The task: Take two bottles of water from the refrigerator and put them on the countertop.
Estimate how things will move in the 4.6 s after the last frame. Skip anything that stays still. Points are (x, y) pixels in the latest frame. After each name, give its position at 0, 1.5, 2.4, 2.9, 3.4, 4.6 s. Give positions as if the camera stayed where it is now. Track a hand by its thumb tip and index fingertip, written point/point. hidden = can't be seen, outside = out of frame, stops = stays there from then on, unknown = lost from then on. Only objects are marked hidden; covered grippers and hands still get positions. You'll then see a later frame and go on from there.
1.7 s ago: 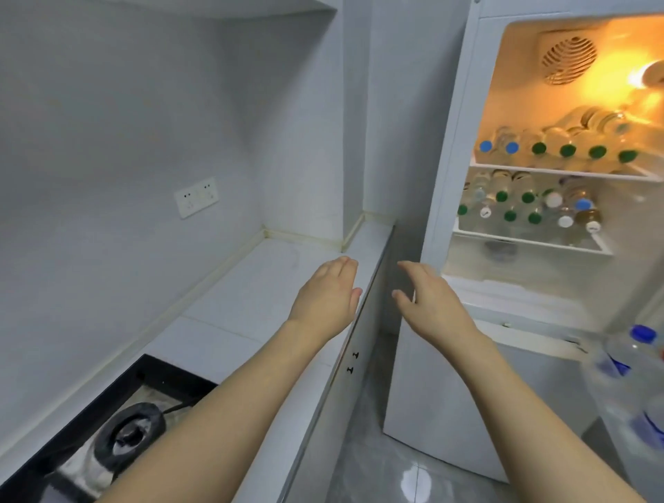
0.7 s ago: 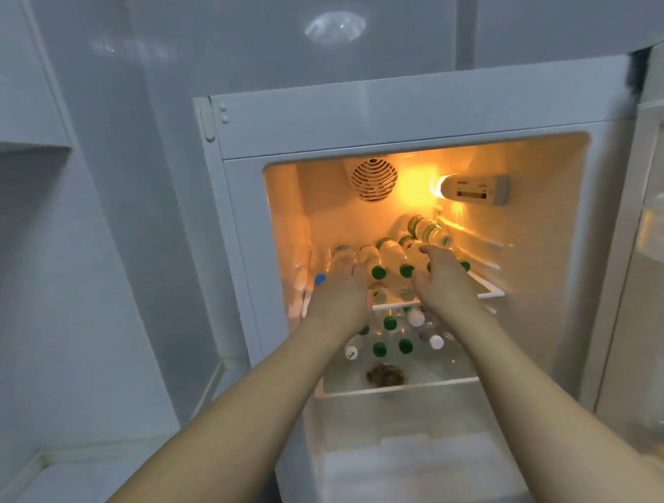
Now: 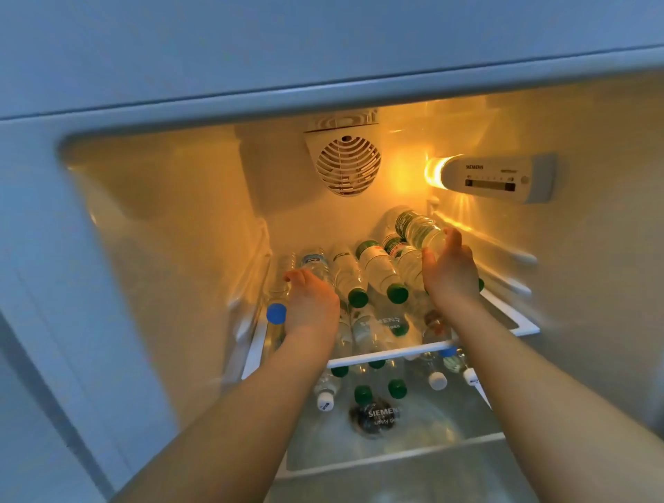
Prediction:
blue-capped water bottle with blue label: (315, 265) (314, 294) hidden hidden hidden hidden
white-capped water bottle with dark green label: (421, 231) (442, 239) outside hidden hidden hidden
left hand: (309, 302)/(305, 292) (337, 318)/(321, 305) unknown
right hand: (427, 246)/(449, 229) (457, 239)/(482, 225) unknown

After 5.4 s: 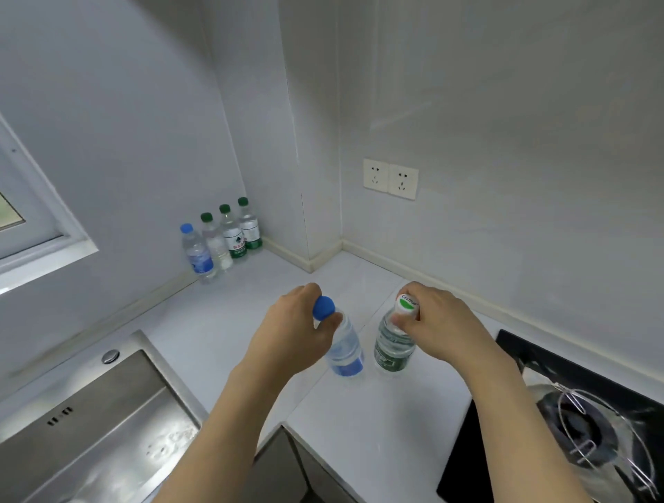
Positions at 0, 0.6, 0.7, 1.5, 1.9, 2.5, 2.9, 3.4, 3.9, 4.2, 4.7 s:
blue-capped water bottle with blue label: (341, 342) (253, 267) (242, 255) (150, 261) (145, 259) (145, 259) (144, 261) (148, 265) (148, 265) (148, 265) hidden
white-capped water bottle with dark green label: (395, 338) (295, 264) (280, 253) (179, 255) (170, 256) (170, 257) (170, 258) (171, 258) (171, 258) (171, 258) hidden
left hand: (336, 305)/(316, 309) (259, 246)/(248, 245) (247, 236)/(236, 236) (148, 248)/(137, 250) (143, 251)/(137, 251) (143, 251)/(138, 250) (143, 253)/(137, 250) (146, 244)/(142, 235) (242, 217)/(242, 203) (308, 225)/(311, 210) (491, 292)/(507, 266)
right hand: (394, 312)/(402, 306) (292, 245)/(298, 241) (278, 236)/(283, 230) (174, 242)/(179, 237) (165, 243)/(168, 237) (162, 245)/(165, 238) (162, 246)/(165, 239) (178, 243)/(181, 227) (265, 234)/(274, 216) (328, 243)/(341, 225) (521, 337)/(553, 310)

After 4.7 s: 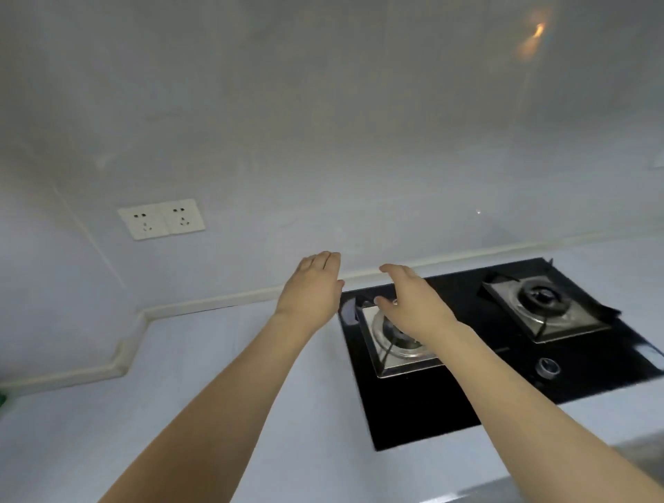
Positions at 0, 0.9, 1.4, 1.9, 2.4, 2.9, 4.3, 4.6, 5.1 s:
left hand: (340, 275)/(336, 248) outside outside outside outside outside outside outside unknown
right hand: (377, 295)/(381, 263) outside outside outside unknown

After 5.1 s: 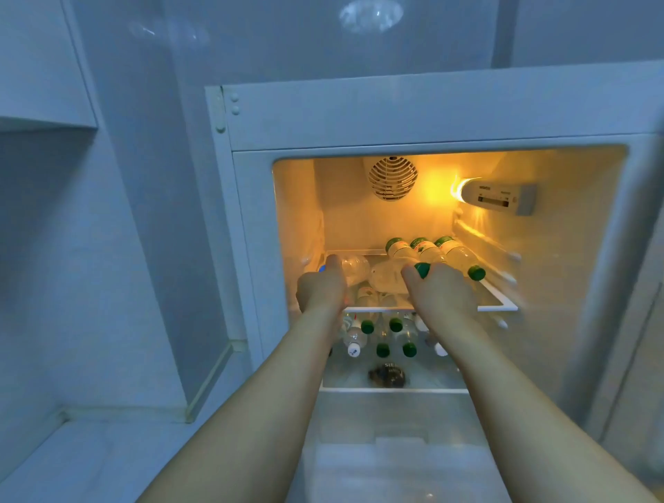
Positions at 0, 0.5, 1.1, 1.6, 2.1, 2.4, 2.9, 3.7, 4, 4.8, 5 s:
blue-capped clear bottle without label: (350, 271) (325, 339) outside hidden hidden hidden hidden hidden hidden hidden hidden
green-capped clear bottle without label: (392, 276) (391, 378) outside outside hidden hidden hidden hidden hidden hidden hidden
left hand: (333, 257)/(334, 277) (285, 273)/(269, 308) outside unknown
right hand: (411, 261)/(425, 289) (400, 307)/(432, 318) outside outside unknown

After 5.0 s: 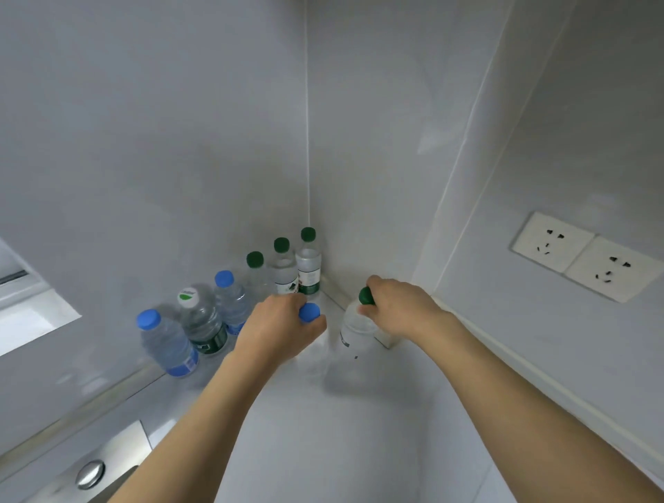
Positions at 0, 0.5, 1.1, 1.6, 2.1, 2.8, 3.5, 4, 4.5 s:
blue-capped clear bottle without label: (310, 347) (300, 288) (301, 284) (303, 287) (303, 287) hidden hidden hidden hidden
green-capped clear bottle without label: (358, 327) (324, 279) (323, 273) (323, 273) (323, 273) hidden hidden hidden hidden
left hand: (316, 313)/(294, 320) (310, 271)/(298, 275) (309, 260)/(295, 253) (401, 300)/(400, 275) outside unknown
right hand: (361, 302)/(375, 296) (326, 262)/(330, 258) (329, 264)/(333, 230) (453, 332)/(464, 295) outside unknown

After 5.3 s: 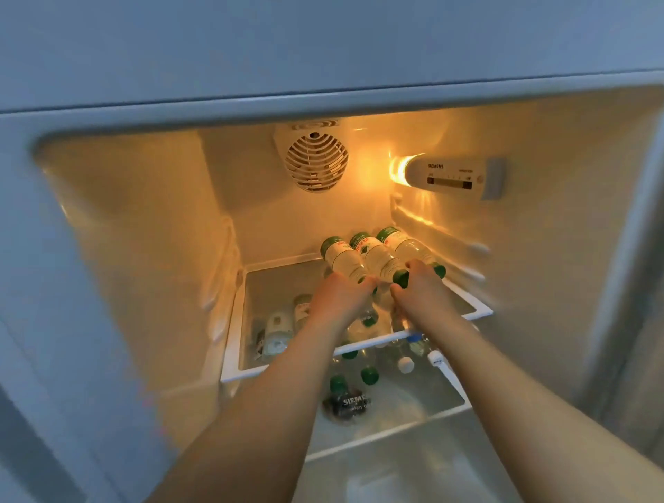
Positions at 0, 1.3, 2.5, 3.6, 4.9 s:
green-capped water bottle with white and green label: (343, 259) (329, 274) hidden hidden hidden
green-capped water bottle with white and green label: (378, 258) (386, 272) hidden hidden hidden
left hand: (378, 274)/(362, 291) (315, 270)/(322, 281) unknown

